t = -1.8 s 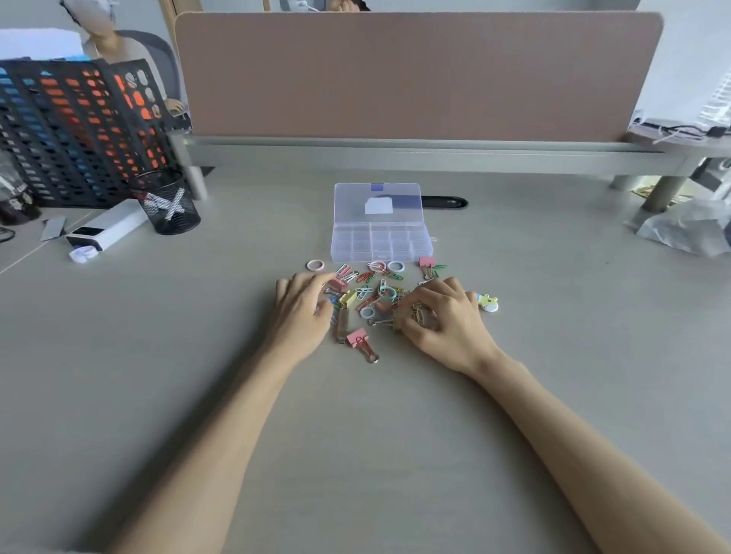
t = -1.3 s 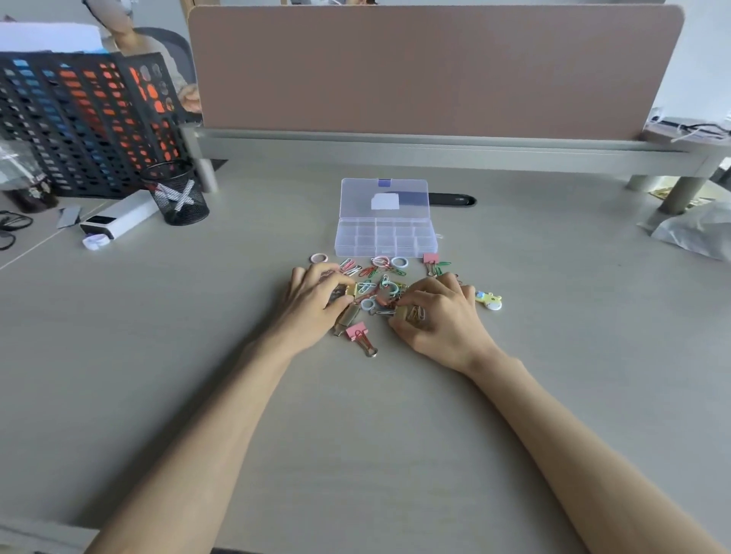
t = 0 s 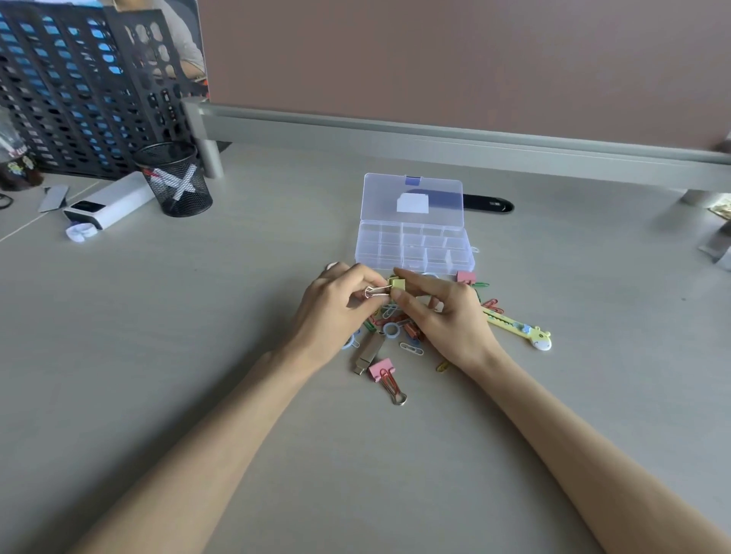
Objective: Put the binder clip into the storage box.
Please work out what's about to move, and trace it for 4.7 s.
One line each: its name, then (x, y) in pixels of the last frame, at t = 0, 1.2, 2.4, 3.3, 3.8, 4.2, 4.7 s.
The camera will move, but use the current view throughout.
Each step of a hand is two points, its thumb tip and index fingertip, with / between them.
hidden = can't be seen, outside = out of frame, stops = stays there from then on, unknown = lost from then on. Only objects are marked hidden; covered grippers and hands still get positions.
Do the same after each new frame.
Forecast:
yellow binder clip: (395, 284) (409, 256) (400, 222) (389, 240) stops
small pink binder clip: (365, 294) (356, 284) hidden (368, 241) (364, 245) stops
left hand: (384, 300)/(383, 284) (359, 286)/(359, 271) (372, 238)/(372, 222) (360, 237)/(371, 243) (357, 235)/(364, 244) (341, 242)/(355, 242) (346, 286)/(339, 286)
right hand: (397, 291)/(394, 268) (408, 264)/(405, 247) (401, 221)/(396, 217) (396, 233)/(390, 238) (402, 239)/(390, 240) (434, 246)/(409, 244) (492, 295)/(469, 280)

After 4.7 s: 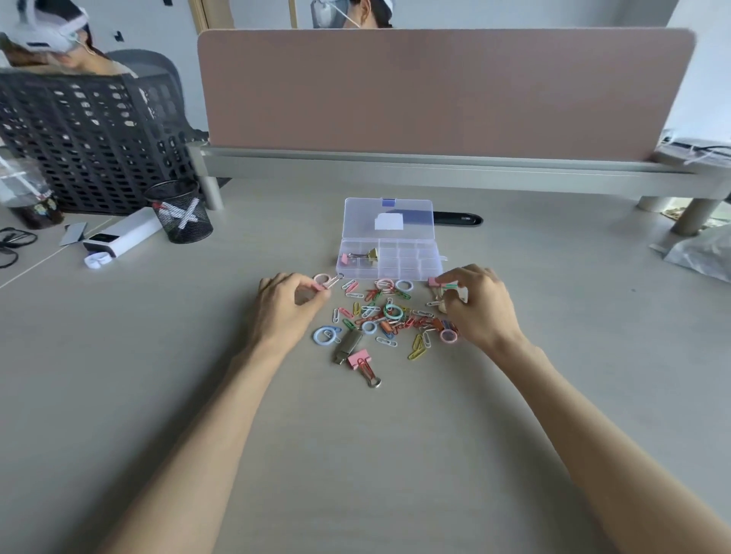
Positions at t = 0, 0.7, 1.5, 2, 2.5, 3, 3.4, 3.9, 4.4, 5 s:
pink binder clip: (321, 287) (378, 305) (366, 296) (375, 302) (384, 309) (377, 300) (374, 276) (347, 259) (343, 255) (340, 260)
pink binder clip: (360, 361) (360, 361) (377, 333) (394, 310) (394, 309) (385, 300) (381, 276) (353, 260) (349, 258) (347, 261)
pink binder clip: (434, 283) (434, 283) (434, 283) (434, 283) (434, 283) (434, 283) (433, 281) (409, 266) (389, 234) hidden
left hand: (329, 291)/(323, 292) (383, 315)/(380, 306) (374, 302)/(373, 295) (379, 311)/(381, 297) (395, 322)/(394, 296) (385, 310)/(384, 288) (384, 285)/(383, 269) (354, 268)/(353, 254) (347, 262)/(351, 251) (347, 263)/(346, 254)
right hand: (455, 292)/(435, 281) (440, 323)/(424, 314) (379, 338)/(390, 336) (411, 309)/(401, 307) (401, 306)/(403, 306) (424, 298)/(410, 289) (429, 281)/(436, 284) (406, 273)/(408, 259) (384, 234)/(382, 235) (374, 239)/(377, 250)

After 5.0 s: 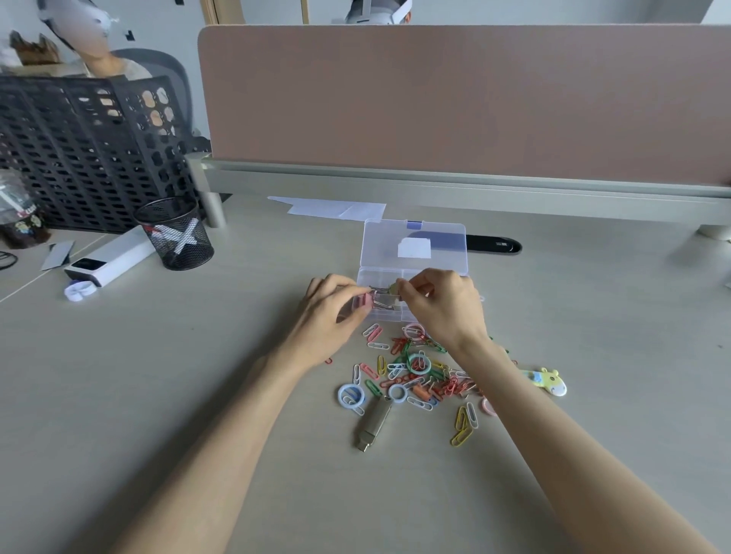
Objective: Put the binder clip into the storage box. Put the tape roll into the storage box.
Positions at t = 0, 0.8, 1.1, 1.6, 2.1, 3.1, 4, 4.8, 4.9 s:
white-pink tape roll: hidden hidden hidden hidden (339, 330) (408, 372) (419, 378) (401, 353) (401, 352)
mint green tape roll: (419, 363) (419, 363) (419, 363) (419, 363) (417, 360) (431, 369) (424, 364) (405, 344) (405, 344)
left hand: (369, 305)/(368, 291) (345, 298)/(363, 304) (339, 297)/(362, 304) (314, 336)/(346, 326) (328, 324)/(333, 316) (413, 362)/(403, 360) (421, 375)/(417, 374) (400, 352)/(396, 353) (400, 351)/(394, 353)
right hand: (403, 278)/(405, 289) (400, 289)/(394, 294) (420, 310)/(390, 309) (469, 324)/(430, 318) (417, 357)/(424, 356) (430, 367)/(431, 367) (426, 365)/(425, 370) (440, 337)/(441, 337) (441, 337)/(441, 340)

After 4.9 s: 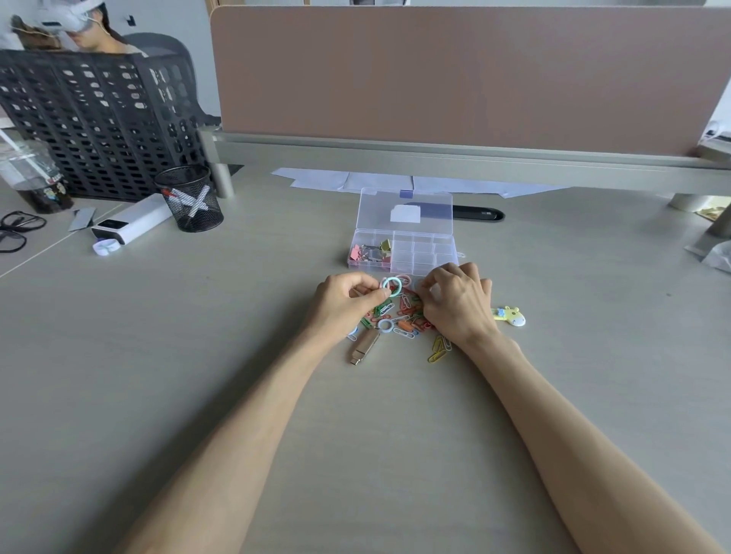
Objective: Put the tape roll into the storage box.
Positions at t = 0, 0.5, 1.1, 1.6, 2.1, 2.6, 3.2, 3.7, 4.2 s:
white-pink tape roll: (387, 284) (385, 282) (394, 272) (421, 266) hidden hidden hidden hidden hidden
mint green tape roll: (393, 287) (391, 285) (400, 276) (427, 265) (447, 257) (446, 261) (445, 267) hidden hidden
pale blue tape roll: (412, 277) (407, 275) (413, 276) (433, 265) (452, 255) (449, 259) (447, 255) (448, 258) (449, 262)
left hand: (388, 291)/(383, 294) (388, 285)/(382, 289) (393, 276)/(388, 280) (417, 275)/(418, 273) (407, 282)/(409, 278) (403, 278)/(399, 280) (400, 261)/(396, 266) (385, 260)/(394, 260) (397, 270)/(406, 271)
right hand: (425, 284)/(425, 288) (406, 273)/(402, 271) (422, 274)/(412, 267) (441, 262)/(429, 252) (461, 249)/(445, 248) (454, 254)/(445, 251) (449, 251)/(442, 244) (452, 262)/(442, 261) (469, 305)/(459, 305)

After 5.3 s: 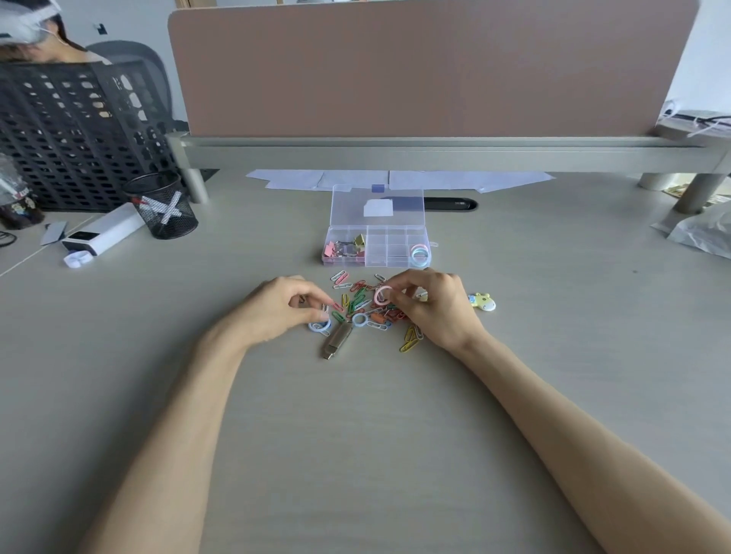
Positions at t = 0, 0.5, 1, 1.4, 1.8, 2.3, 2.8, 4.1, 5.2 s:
pink-white tape roll: (384, 296) (380, 289) (401, 251) (429, 243) (431, 241) (423, 246) (417, 254) stops
large blue tape roll: (320, 323) (353, 287) (391, 247) (416, 246) (417, 250) (417, 257) hidden hidden hidden
left hand: (329, 316)/(336, 307) (353, 279)/(351, 281) (391, 238)/(394, 242) (416, 244)/(419, 240) (419, 245)/(419, 244) (399, 233)/(413, 242) (390, 233)/(405, 243) (389, 244)/(411, 255) (368, 317)/(364, 309)
right hand: (388, 291)/(384, 293) (381, 284)/(378, 290) (404, 245)/(402, 247) (440, 235)/(429, 234) (441, 233)/(431, 232) (438, 240)/(422, 241) (419, 244)/(413, 240) (439, 250)/(415, 258) (434, 325)/(435, 321)

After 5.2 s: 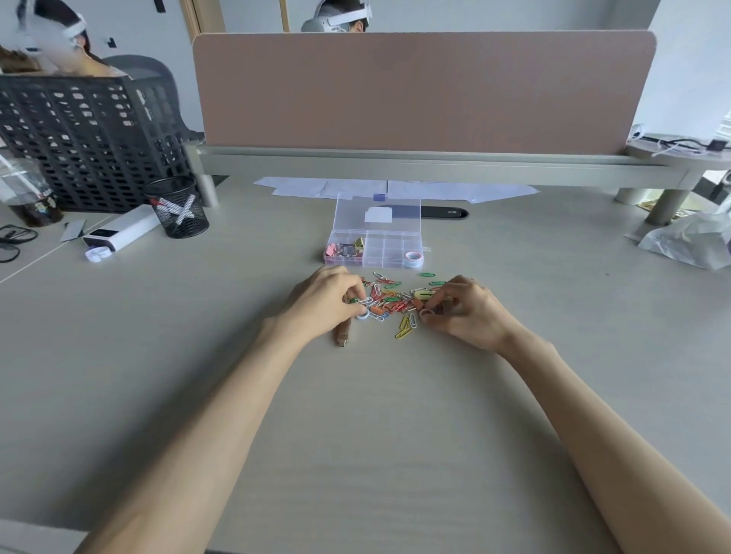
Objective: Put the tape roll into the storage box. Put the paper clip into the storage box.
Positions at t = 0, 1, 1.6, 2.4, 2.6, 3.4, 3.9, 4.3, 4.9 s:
small blue tape roll: (363, 313) (364, 313) (373, 282) (374, 275) (361, 270) hidden hidden hidden hidden
small pink tape roll: (425, 314) (427, 305) (379, 289) (378, 273) (366, 268) (394, 253) (393, 258) stops
left hand: (367, 309)/(363, 301) (362, 305)/(363, 309) (370, 284)/(370, 285) (323, 279)/(317, 281) (337, 266)/(332, 269) (364, 255)/(362, 255) (362, 258)/(363, 256) (357, 252)/(361, 252) (307, 284)/(321, 281)
right hand: (426, 316)/(427, 312) (425, 306)/(433, 310) (376, 288)/(377, 292) (377, 268)/(372, 271) (363, 264)/(360, 267) (397, 247)/(386, 249) (390, 254)/(383, 245) (395, 242)/(386, 240) (415, 276)/(403, 274)

